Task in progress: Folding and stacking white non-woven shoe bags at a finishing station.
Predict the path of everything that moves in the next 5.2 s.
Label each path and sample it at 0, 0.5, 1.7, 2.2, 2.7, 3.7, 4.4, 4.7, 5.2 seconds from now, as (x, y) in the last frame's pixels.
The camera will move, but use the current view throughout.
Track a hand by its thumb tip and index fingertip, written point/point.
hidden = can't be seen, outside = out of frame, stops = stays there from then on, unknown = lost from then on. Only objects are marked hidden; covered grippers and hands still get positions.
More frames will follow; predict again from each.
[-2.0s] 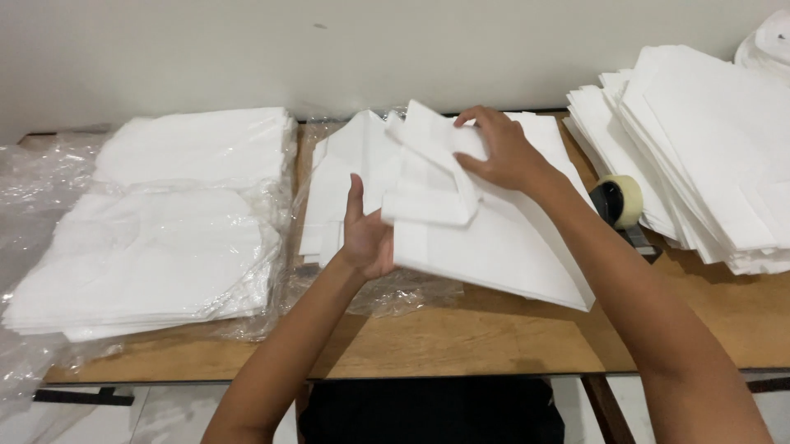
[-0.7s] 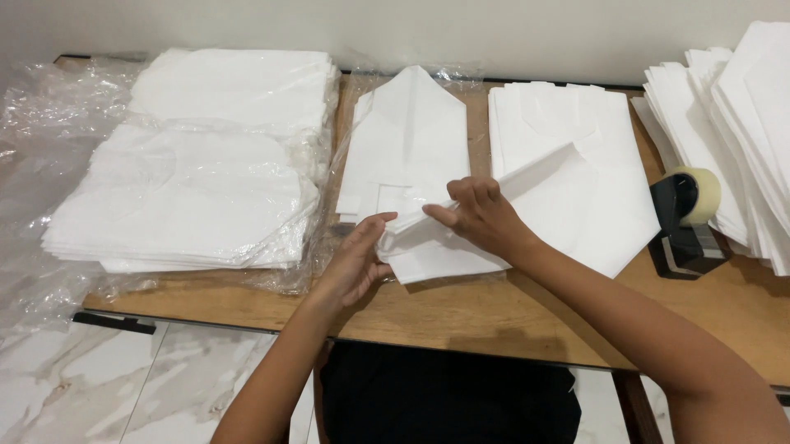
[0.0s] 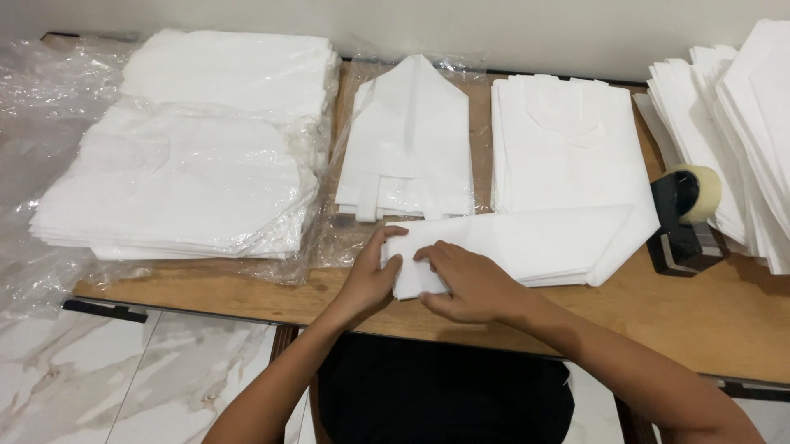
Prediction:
left hand: (403, 261)/(411, 232) (415, 270)/(403, 239) (406, 266)/(401, 236) (406, 266)/(401, 237) (417, 274)/(405, 239) (413, 288)/(406, 236) (414, 288)/(390, 234) (420, 288)/(392, 224) (414, 271)/(414, 227)
right hand: (424, 299)/(417, 261) (429, 282)/(430, 229) (505, 248)/(522, 203) (570, 261)/(569, 221) (574, 234)/(575, 234) (578, 252)/(611, 242) (438, 282)/(414, 246) (431, 303)/(407, 247) (423, 298)/(414, 241)

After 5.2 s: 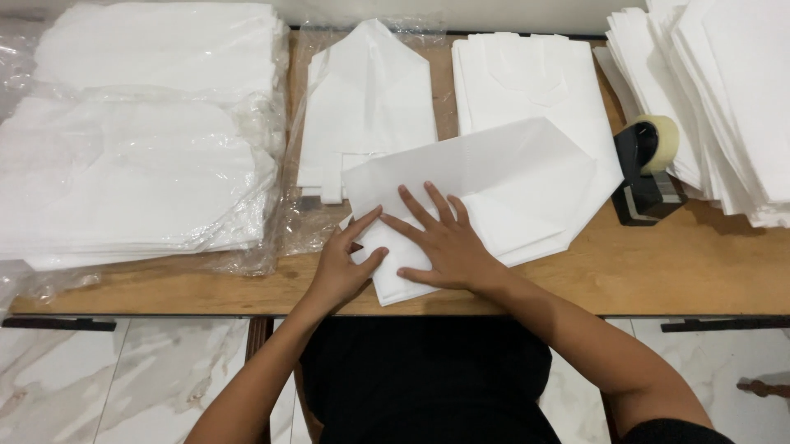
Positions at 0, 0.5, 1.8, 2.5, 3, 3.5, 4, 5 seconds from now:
left hand: (385, 247)/(381, 202) (384, 247)/(379, 202) (382, 245)/(374, 200) (368, 232)/(379, 204) (331, 227)/(337, 190) (351, 222)/(320, 188) (386, 250)/(362, 208) (384, 247)/(359, 210)
right hand: (397, 274)/(383, 216) (513, 181)/(530, 146) (548, 171)/(546, 140) (562, 151)/(574, 147) (540, 139)/(568, 126) (529, 158)/(539, 141) (428, 238)/(417, 202) (524, 172)/(550, 143)

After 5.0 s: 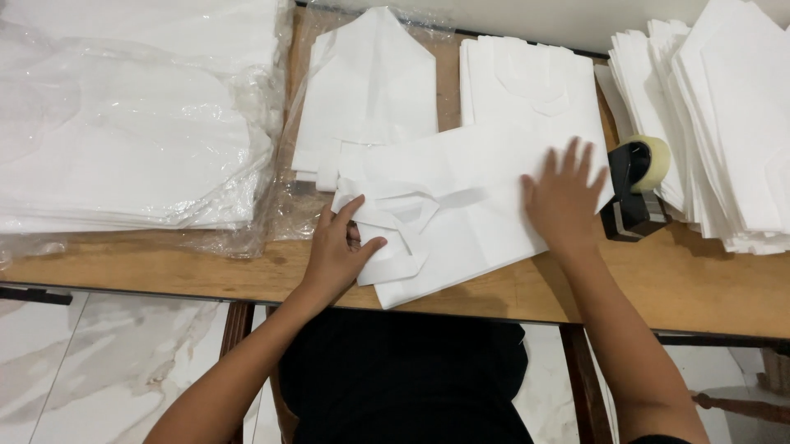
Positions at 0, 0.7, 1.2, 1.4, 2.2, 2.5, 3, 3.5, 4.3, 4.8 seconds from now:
left hand: (382, 241)/(358, 201) (382, 239)/(355, 200) (377, 236)/(374, 218) (392, 267)/(385, 237) (388, 270)/(369, 260) (384, 267)/(369, 271) (382, 299)/(380, 264) (408, 279)/(408, 226) (410, 304)/(406, 231) (410, 316)/(407, 232)
right hand: (525, 179)/(551, 152) (477, 221)/(474, 182) (509, 291)/(494, 213) (515, 288)/(500, 224) (525, 274)/(499, 231) (524, 275)/(501, 239) (514, 282)/(500, 242) (446, 284)/(427, 251) (451, 314)/(426, 280) (455, 306)/(444, 255)

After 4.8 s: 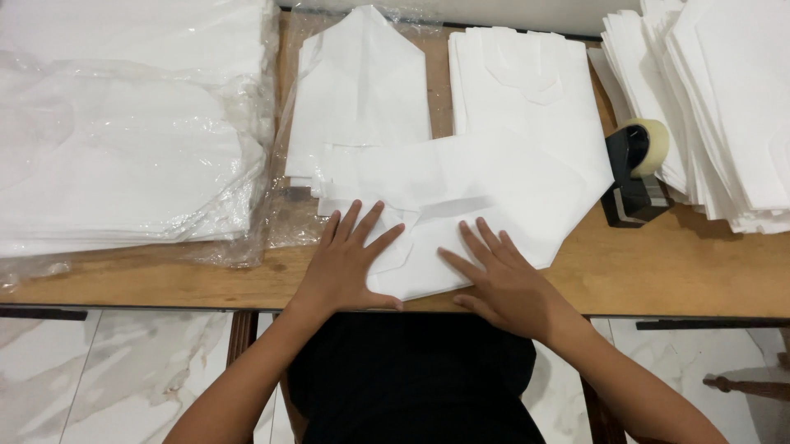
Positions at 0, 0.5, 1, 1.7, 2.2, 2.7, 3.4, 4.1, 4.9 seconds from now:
white non-woven bag with handles: (451, 212) (446, 214) (455, 216) (467, 224) (473, 224) (471, 222) (462, 221) (462, 220) (465, 208)
left hand: (408, 314)/(402, 230) (396, 306)/(406, 228) (417, 289)/(422, 238) (371, 234)/(406, 207) (370, 186)/(365, 151) (406, 249)/(392, 195) (405, 251)/(389, 192) (401, 252)/(392, 202) (343, 256)/(355, 223)
right hand: (453, 302)/(440, 251) (477, 298)/(463, 237) (476, 293)/(461, 241) (470, 186)/(470, 168) (408, 240)/(389, 211) (411, 242)/(392, 208) (529, 185)/(541, 155) (529, 207)/(519, 179) (571, 246)/(566, 193)

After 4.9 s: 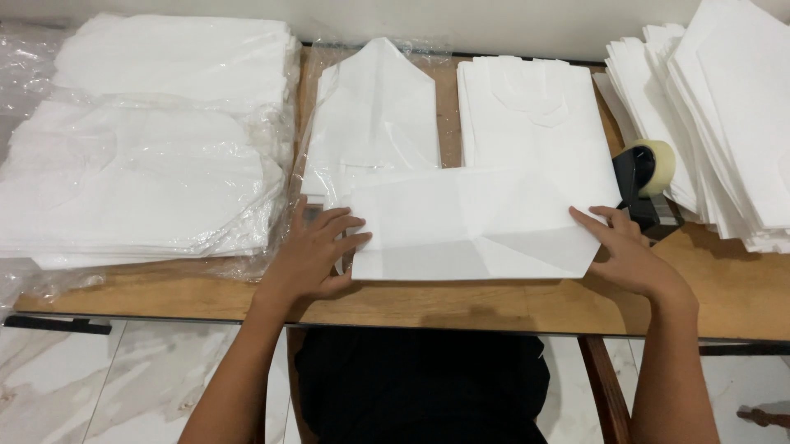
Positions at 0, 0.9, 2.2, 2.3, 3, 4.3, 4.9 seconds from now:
white non-woven bag with handles: (472, 226) (451, 218) (460, 217) (457, 218) (456, 213) (498, 159) (422, 179)
left hand: (354, 271)/(366, 240) (411, 257)/(418, 230) (407, 251)/(414, 224) (405, 252)/(412, 225) (424, 259)/(412, 221) (425, 190)/(416, 194) (422, 213)/(418, 211)
right hand: (578, 263)/(571, 212) (533, 214)/(531, 203) (434, 239)/(430, 205) (434, 241)/(433, 204) (500, 220)/(504, 177) (498, 226)/(511, 193) (475, 258)/(468, 226)

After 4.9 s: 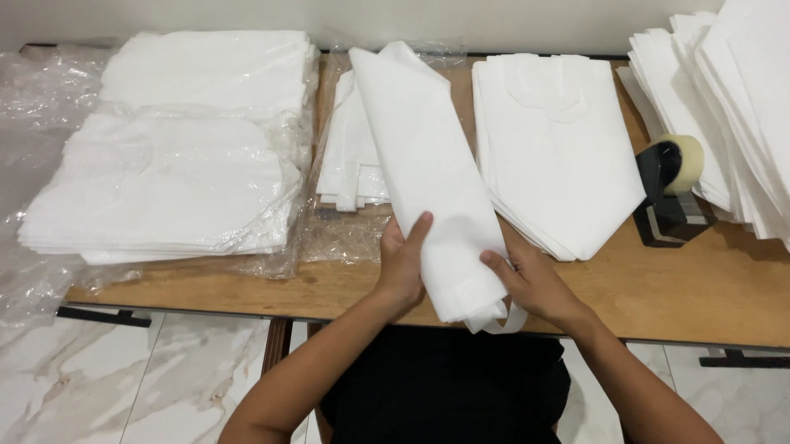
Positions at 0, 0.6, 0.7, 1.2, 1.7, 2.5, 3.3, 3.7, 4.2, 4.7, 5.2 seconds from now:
white non-woven bag with handles: (430, 179) (395, 263) (417, 269) (416, 226) (518, 300) (503, 300) (451, 302) (436, 289) (414, 290) (401, 269) (395, 258)
clear plastic sleeve of folded bags: (358, 160) (358, 160) (358, 160) (358, 160) (358, 160) (352, 153) (364, 145) (372, 140) (386, 132) stops
left hand: (428, 211)/(426, 210) (293, 157)/(314, 153) (314, 159)/(330, 158) (464, 293)/(457, 278) (491, 430)/(515, 423) (364, 253)/(371, 248) (401, 240)/(398, 218) (403, 249)/(351, 181) (360, 233)/(348, 207) (349, 248)/(339, 214) (345, 231)/(338, 209)
right hand: (481, 256)/(476, 225) (480, 320)/(480, 322) (449, 302)/(445, 284) (394, 182)/(392, 174) (440, 203)/(426, 180) (459, 226)/(434, 201) (400, 204)/(409, 182) (403, 205)/(422, 174) (442, 228)/(427, 185) (445, 227)/(444, 203) (445, 240)/(429, 214)

